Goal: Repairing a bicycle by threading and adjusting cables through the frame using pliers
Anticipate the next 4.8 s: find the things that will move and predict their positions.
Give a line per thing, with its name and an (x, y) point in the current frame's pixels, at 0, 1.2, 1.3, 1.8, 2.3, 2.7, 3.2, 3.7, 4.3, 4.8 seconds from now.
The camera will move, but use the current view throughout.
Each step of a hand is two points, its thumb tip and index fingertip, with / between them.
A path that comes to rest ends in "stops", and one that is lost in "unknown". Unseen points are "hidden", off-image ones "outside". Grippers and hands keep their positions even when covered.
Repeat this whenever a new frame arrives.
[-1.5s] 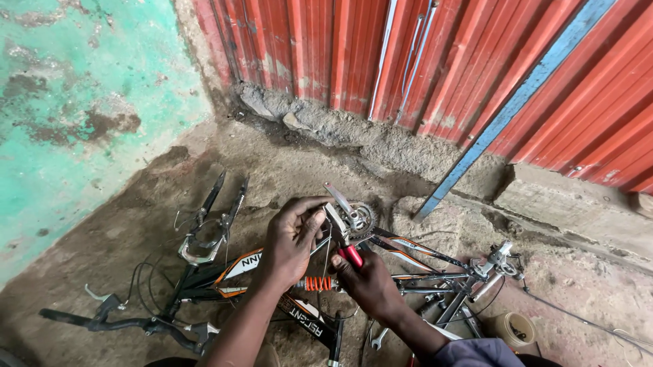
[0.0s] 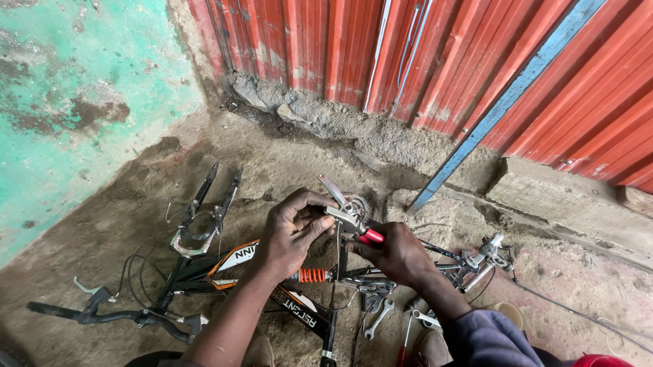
red-handled pliers: (355, 225) (350, 230) (355, 221) (368, 207) (384, 204) (378, 197) (374, 198) (393, 198) (382, 214) (390, 366)
black cable housing with inner cable: (338, 257) hidden hidden hidden (350, 227) (349, 226) (344, 223) (340, 225) (341, 241) (301, 268)
left hand: (332, 218)/(335, 206) (355, 223)/(331, 222) (359, 226)/(338, 217) (367, 237)/(333, 182) (339, 235)/(343, 234) (339, 227)/(342, 228) (331, 225)/(335, 225) (331, 223)/(338, 225) (331, 224)/(336, 224) (315, 200)/(319, 202)
right hand: (352, 248)/(376, 261) (344, 251)/(348, 246) (348, 246)/(354, 244) (340, 234)/(345, 232) (358, 224)/(359, 229) (360, 218)/(360, 230) (356, 222)/(360, 224) (356, 225)/(365, 211) (357, 223)/(365, 232) (381, 343)/(386, 337)

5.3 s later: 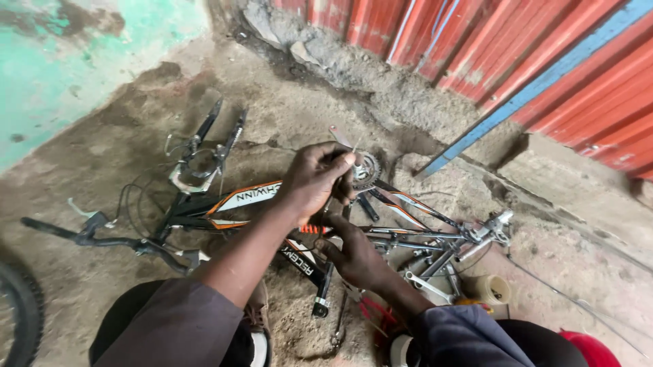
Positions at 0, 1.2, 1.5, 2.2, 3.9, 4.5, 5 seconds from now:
black cable housing with inner cable: (329, 204) (348, 231) (386, 203) (454, 197) (547, 181) (540, 190) (467, 187)
thin bare steel cable: hidden hidden hidden hidden (407, 149) (153, 206) (227, 113)
left hand: (351, 159)/(355, 164) (350, 173)/(351, 181) (354, 236)/(351, 230) (275, 199)/(275, 205) (217, 137)/(229, 145) (102, 158)/(113, 138) (218, 156)/(223, 157)
right hand: (318, 244)/(318, 223) (355, 194)/(348, 199) (446, 148)/(428, 145) (627, 177)/(617, 162) outside outside (562, 152)/(553, 143)

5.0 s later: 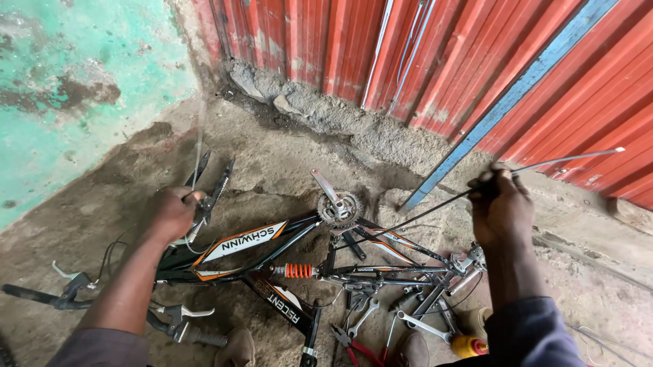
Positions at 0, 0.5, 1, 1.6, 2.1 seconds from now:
black cable housing with inner cable: (428, 211) (397, 219) (393, 194) (354, 206) (318, 220)
thin bare steel cable: (199, 158) (271, 202) (243, 174) stops
left hand: (194, 198)/(200, 199) (225, 197)/(227, 198) (291, 215)/(286, 209) (239, 212)/(240, 214) (220, 242)/(228, 242)
right hand: (506, 172)/(496, 165) (457, 165)/(445, 161) (443, 163)/(431, 155) (465, 181)/(472, 171) (387, 241)/(391, 239)

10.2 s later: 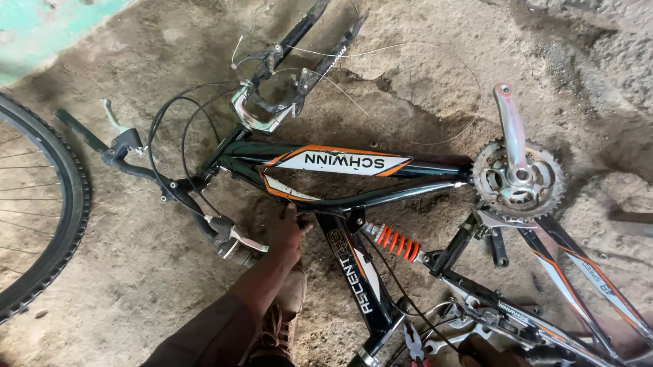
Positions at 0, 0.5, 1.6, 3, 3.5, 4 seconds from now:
black cable housing with inner cable: (398, 285) (395, 293) (416, 285) (396, 288) (417, 302) (392, 278)
left hand: (288, 204)/(295, 208) (299, 213)/(305, 226) (351, 235)/(360, 231) (336, 229)/(343, 224) (377, 267)/(387, 259) (343, 240)/(346, 231)

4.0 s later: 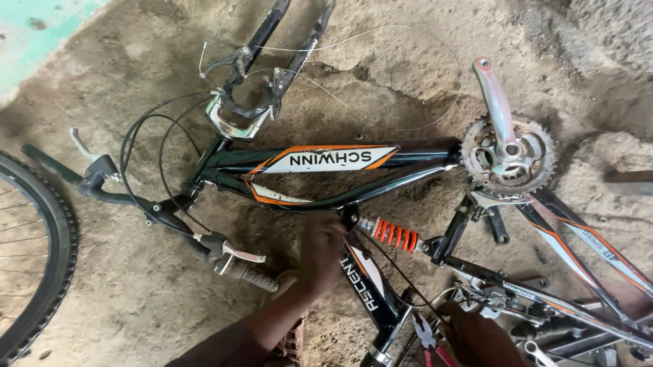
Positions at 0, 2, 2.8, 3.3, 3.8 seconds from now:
black cable housing with inner cable: (393, 265) (420, 288) (398, 273) (391, 266) (390, 262)
left hand: (340, 234)/(341, 224) (379, 259)/(382, 254) (324, 225)/(320, 218) (327, 222)/(324, 219) (331, 223)/(328, 222)

